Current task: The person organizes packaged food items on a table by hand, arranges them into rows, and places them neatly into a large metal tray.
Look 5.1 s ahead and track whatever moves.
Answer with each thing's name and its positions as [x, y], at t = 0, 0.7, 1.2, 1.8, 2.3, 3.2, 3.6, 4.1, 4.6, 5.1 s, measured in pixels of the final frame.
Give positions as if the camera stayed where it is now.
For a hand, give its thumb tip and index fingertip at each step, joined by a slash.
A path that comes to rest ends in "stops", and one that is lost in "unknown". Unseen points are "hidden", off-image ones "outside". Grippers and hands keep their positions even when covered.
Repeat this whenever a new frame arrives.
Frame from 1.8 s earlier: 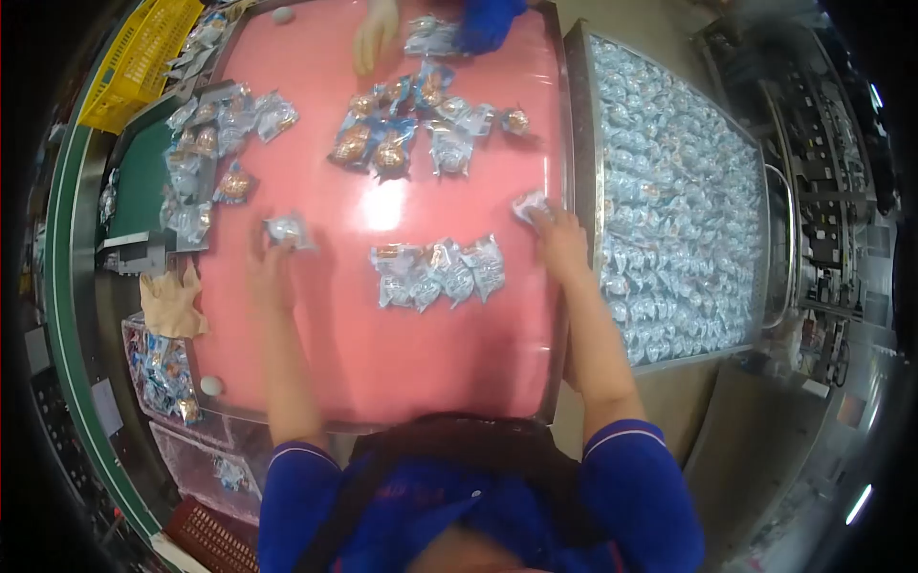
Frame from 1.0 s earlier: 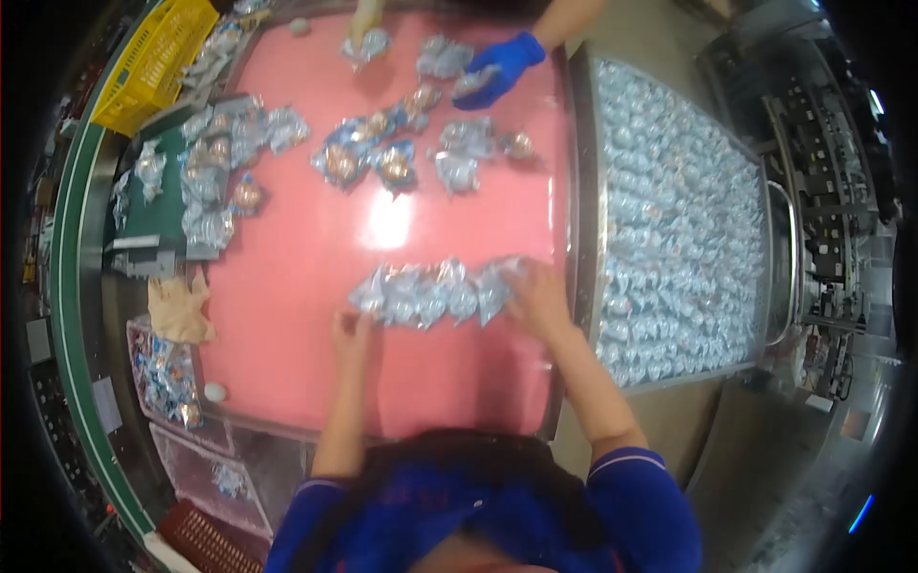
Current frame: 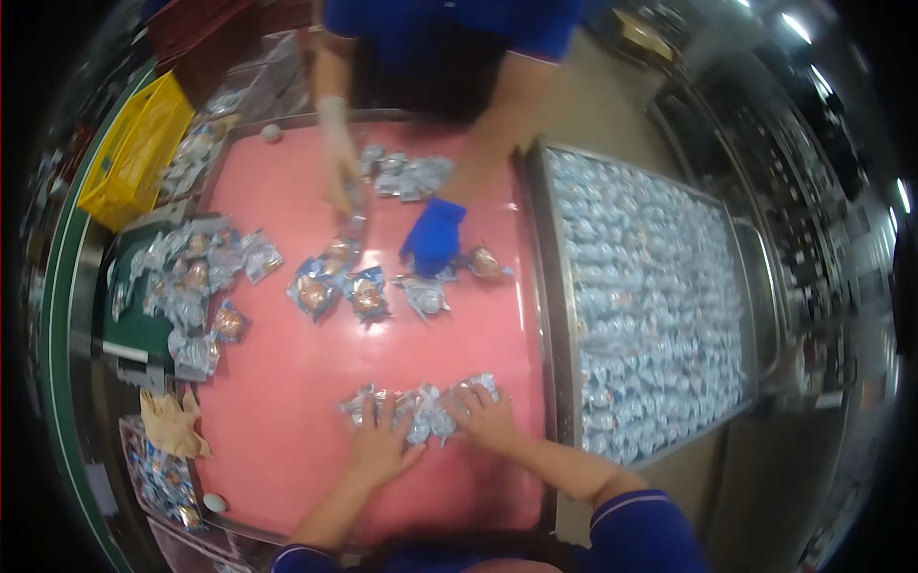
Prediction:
row of silver-blue food packets: [420, 408] [447, 477] [554, 452] [715, 347] [691, 361] hidden hidden hidden hidden hidden
silver-blue food packet: hidden hidden hidden hidden hidden hidden hidden hidden [280, 364] [316, 385]
silver-blue food packet: hidden hidden hidden hidden hidden [422, 314] [422, 314] [422, 314] [403, 304] [381, 371]
left hand: [422, 448]/[404, 410] [440, 508]/[422, 477] [535, 494]/[534, 459] [708, 368]/[710, 343] [688, 376]/[687, 356] [630, 377]/[631, 351] [486, 422]/[470, 404] [304, 372]/[282, 352] [288, 381]/[277, 358] [331, 415]/[328, 392]
right hand: [449, 438]/[441, 400] [462, 492]/[464, 466] [561, 471]/[568, 430] [710, 372]/[718, 343] [695, 371]/[695, 351] [699, 366]/[705, 343] [677, 373]/[678, 359] [498, 387]/[483, 373] [428, 319]/[421, 300] [370, 395]/[388, 372]

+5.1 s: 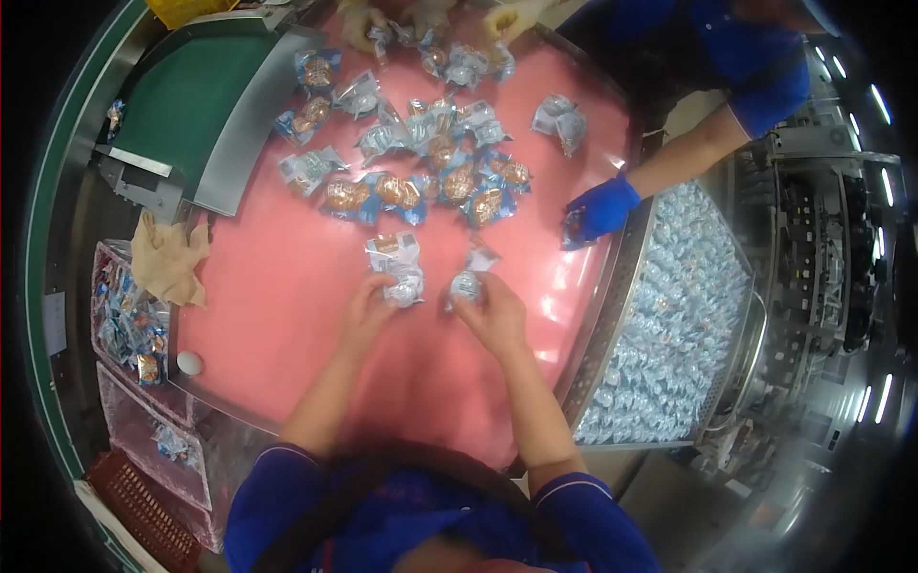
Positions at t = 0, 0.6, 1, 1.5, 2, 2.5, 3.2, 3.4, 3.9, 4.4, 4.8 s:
row of silver-blue food packets: hidden hidden hidden hidden hidden hidden [473, 276] [467, 275] [459, 371] [641, 387] [700, 375]
silver-blue food packet: [396, 268] [407, 277] [411, 277] [416, 286] [416, 286] [416, 286] hidden hidden hidden hidden hidden
silver-blue food packet: [470, 278] [445, 276] [445, 276] [445, 276] [445, 276] hidden hidden hidden hidden hidden hidden
silver-blue food packet: [488, 205] [488, 207] [472, 272] [470, 276] [470, 276] hidden hidden hidden hidden hidden hidden
silver-blue food packet: [349, 198] [349, 198] [349, 198] [356, 183] [380, 270] [388, 264] hidden hidden hidden hidden hidden
silver-blue food packet: [505, 172] [505, 172] [505, 172] [465, 175] [499, 279] [508, 274] hidden hidden hidden hidden hidden
silver-blue food packet: [400, 195] [400, 195] [400, 195] [400, 195] [400, 195] [402, 176] [529, 279] hidden hidden hidden hidden
left hand: [393, 305]/[398, 277] [400, 295]/[399, 268] [403, 294]/[402, 265] [351, 196]/[353, 164] [376, 285]/[357, 252] [395, 302]/[382, 266] [434, 309]/[439, 266] [437, 307]/[442, 263] [429, 398]/[430, 362] [618, 412]/[643, 385] [690, 384]/[705, 367]
right hand: [451, 299]/[474, 280] [483, 220]/[498, 196] [480, 303]/[495, 277] [451, 195]/[464, 165] [518, 308]/[522, 300] [379, 200]/[386, 170] [517, 313]/[531, 270] [471, 312]/[479, 268] [462, 403]/[472, 365] [626, 408]/[649, 383] [687, 389]/[708, 372]

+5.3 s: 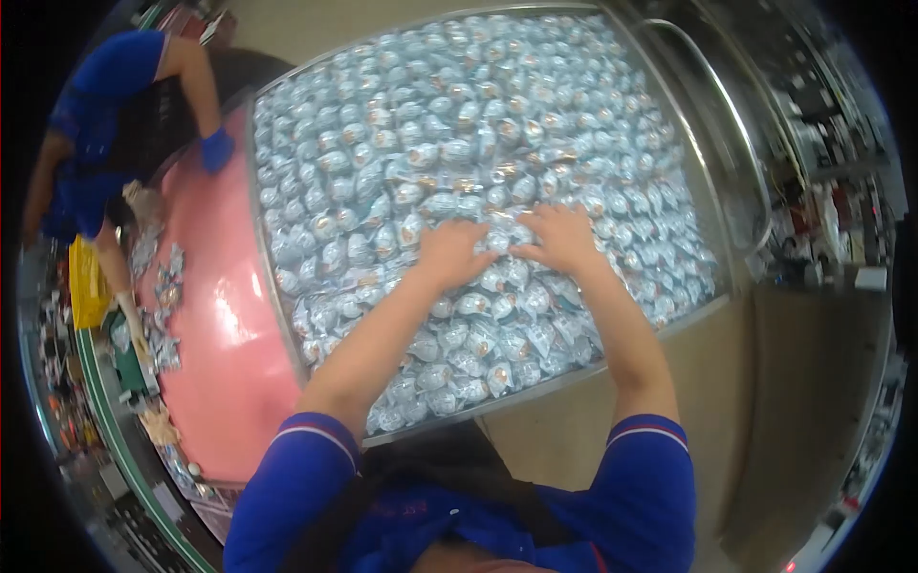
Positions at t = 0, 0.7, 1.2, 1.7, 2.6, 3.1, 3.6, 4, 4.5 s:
silver-blue food packet: hidden [181, 350] [181, 350] [181, 350] [202, 355] [215, 371] [223, 372] stops
silver-blue food packet: hidden [171, 347] [171, 347] [171, 347] [173, 341] [210, 380] stops
silver-blue food packet: hidden hidden hidden hidden hidden hidden [127, 334] [133, 325] [167, 365]
silver-blue food packet: hidden hidden hidden hidden [168, 284] [168, 284] [177, 278] [172, 293] [191, 322]
left hand: [493, 257]/[485, 228] [423, 299]/[417, 251] [196, 374]/[187, 365] [172, 385]/[167, 378] [174, 360]/[169, 350] [203, 393]/[189, 370] [179, 373]/[173, 358] [142, 330]/[133, 319] [177, 374]/[170, 363]
right hand: [514, 252]/[524, 221] [517, 248]/[518, 218] [354, 329]/[344, 314] [187, 381]/[180, 378] [196, 362]/[196, 346] [207, 387]/[206, 366] [185, 277]/[179, 271] [178, 279]/[173, 276] [203, 325]/[196, 310]

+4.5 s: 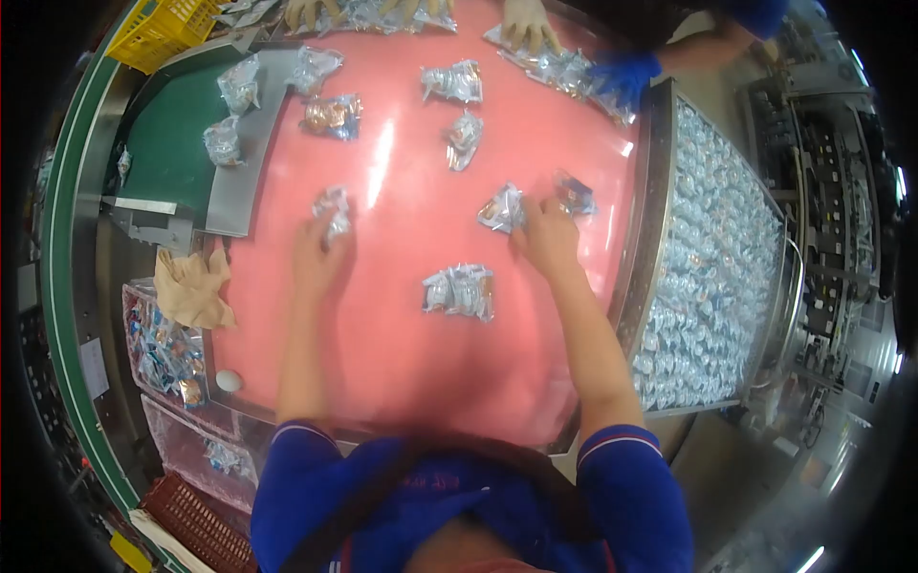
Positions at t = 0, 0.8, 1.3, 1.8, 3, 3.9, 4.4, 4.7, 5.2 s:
row of silver-blue food packets: [459, 291] [465, 290] [476, 279] [477, 282] [477, 326] [705, 338] [722, 311] stops
silver-blue food packet: [333, 213] [415, 274] [414, 269] [417, 269] hidden hidden hidden hidden hidden
silver-blue food packet: [503, 209] [555, 248] [532, 275] [527, 282] hidden hidden hidden hidden hidden
silver-blue food packet: [575, 195] [575, 195] [575, 195] [606, 230] [569, 358] hidden hidden hidden hidden
left hand: [342, 238]/[332, 211] [444, 319]/[439, 283] [470, 308]/[473, 275] [471, 308]/[474, 275] [456, 358]/[469, 318] [700, 356]/[728, 335] [725, 321]/[736, 309] [725, 317]/[737, 305] [716, 311]/[725, 295]
right hand: [519, 227]/[528, 206] [568, 265]/[567, 242] [547, 275]/[545, 273] [590, 232]/[587, 215] [488, 358]/[497, 322] [706, 360]/[728, 339] [726, 324]/[737, 307] stops

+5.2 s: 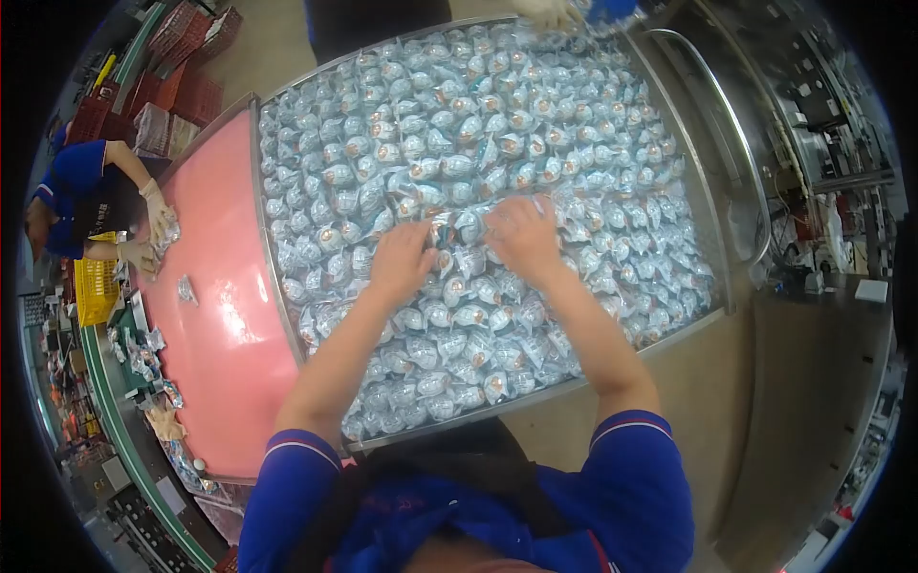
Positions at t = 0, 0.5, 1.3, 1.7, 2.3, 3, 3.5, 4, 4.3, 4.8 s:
silver-blue food packet: hidden hidden hidden hidden hidden hidden hidden hidden [191, 360] [195, 399]
silver-blue food packet: hidden hidden hidden hidden hidden hidden hidden hidden [186, 327] [214, 340]
left hand: [433, 253]/[431, 220] [444, 244]/[434, 213] [438, 235]/[436, 207] [435, 248]/[442, 221] [432, 249]/[442, 219] [230, 369]/[218, 354] [167, 394]/[151, 389] [142, 351]/[137, 343] [204, 378]/[198, 361] [196, 411]/[192, 400]
right hand: [485, 243]/[486, 216] [456, 247]/[458, 220] [444, 270]/[436, 253] [446, 278]/[441, 260] [438, 291]/[433, 263] [333, 376]/[319, 365] [256, 406]/[249, 390] [254, 402]/[252, 388] [255, 401]/[251, 386] [240, 358]/[231, 355]

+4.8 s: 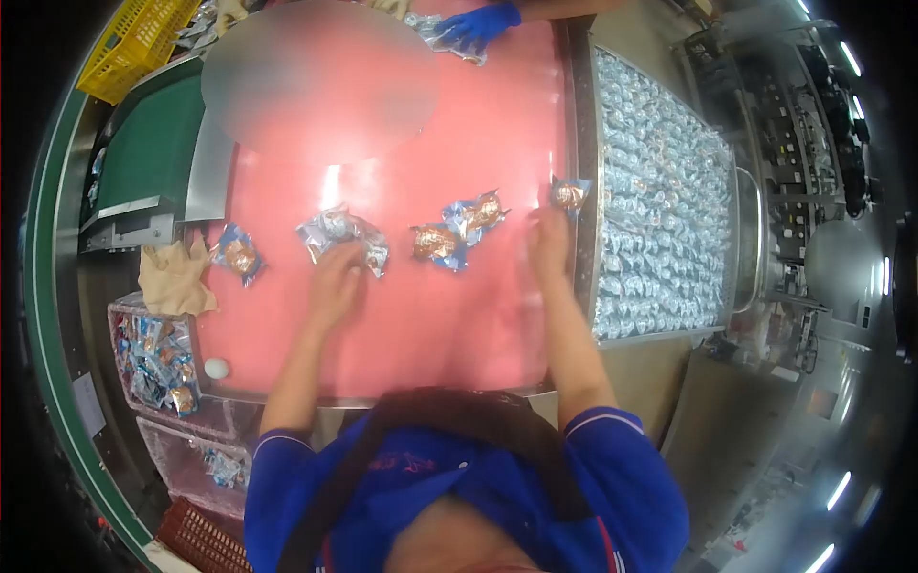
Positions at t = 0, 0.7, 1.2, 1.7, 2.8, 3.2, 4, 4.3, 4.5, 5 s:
row of silver-blue food packets: hidden hidden hidden [403, 315] [415, 306] [406, 304] [404, 308] [418, 299] [424, 301] [423, 293]
silver-blue food packet: [238, 254] [238, 254] [238, 254] [238, 254] [240, 250] [351, 323] [346, 326] [352, 323] [351, 325] hidden
silver-blue food packet: [328, 231] [328, 231] [328, 231] [328, 231] [328, 231] [328, 231] [371, 215] [487, 257] [487, 268] hidden
silver-blue food packet: [369, 249] [402, 248] [389, 302] [387, 322] hidden hidden hidden hidden hidden hidden
silver-blue food packet: [569, 195] [502, 258] [469, 305] [415, 311] hidden hidden hidden hidden hidden hidden
silver-blue food packet: [476, 215] [476, 215] [476, 215] [476, 215] [492, 217] [459, 273] [459, 284] [459, 284] hidden hidden
left hand: [355, 269]/[359, 248] [395, 273]/[399, 251] [380, 316]/[375, 296] [373, 332]/[362, 310] [254, 268]/[236, 248] [352, 341]/[339, 322] [354, 349]/[341, 333] [364, 345]/[348, 330] [396, 345]/[377, 319] [421, 339]/[402, 300]
right hand: [537, 225]/[532, 217] [509, 274]/[513, 243] [467, 315]/[482, 298] [433, 305]/[433, 275] [489, 233]/[489, 210] [478, 279]/[471, 272] [381, 240]/[375, 211] [487, 282]/[494, 252] [478, 295]/[487, 259] [442, 324]/[433, 287]

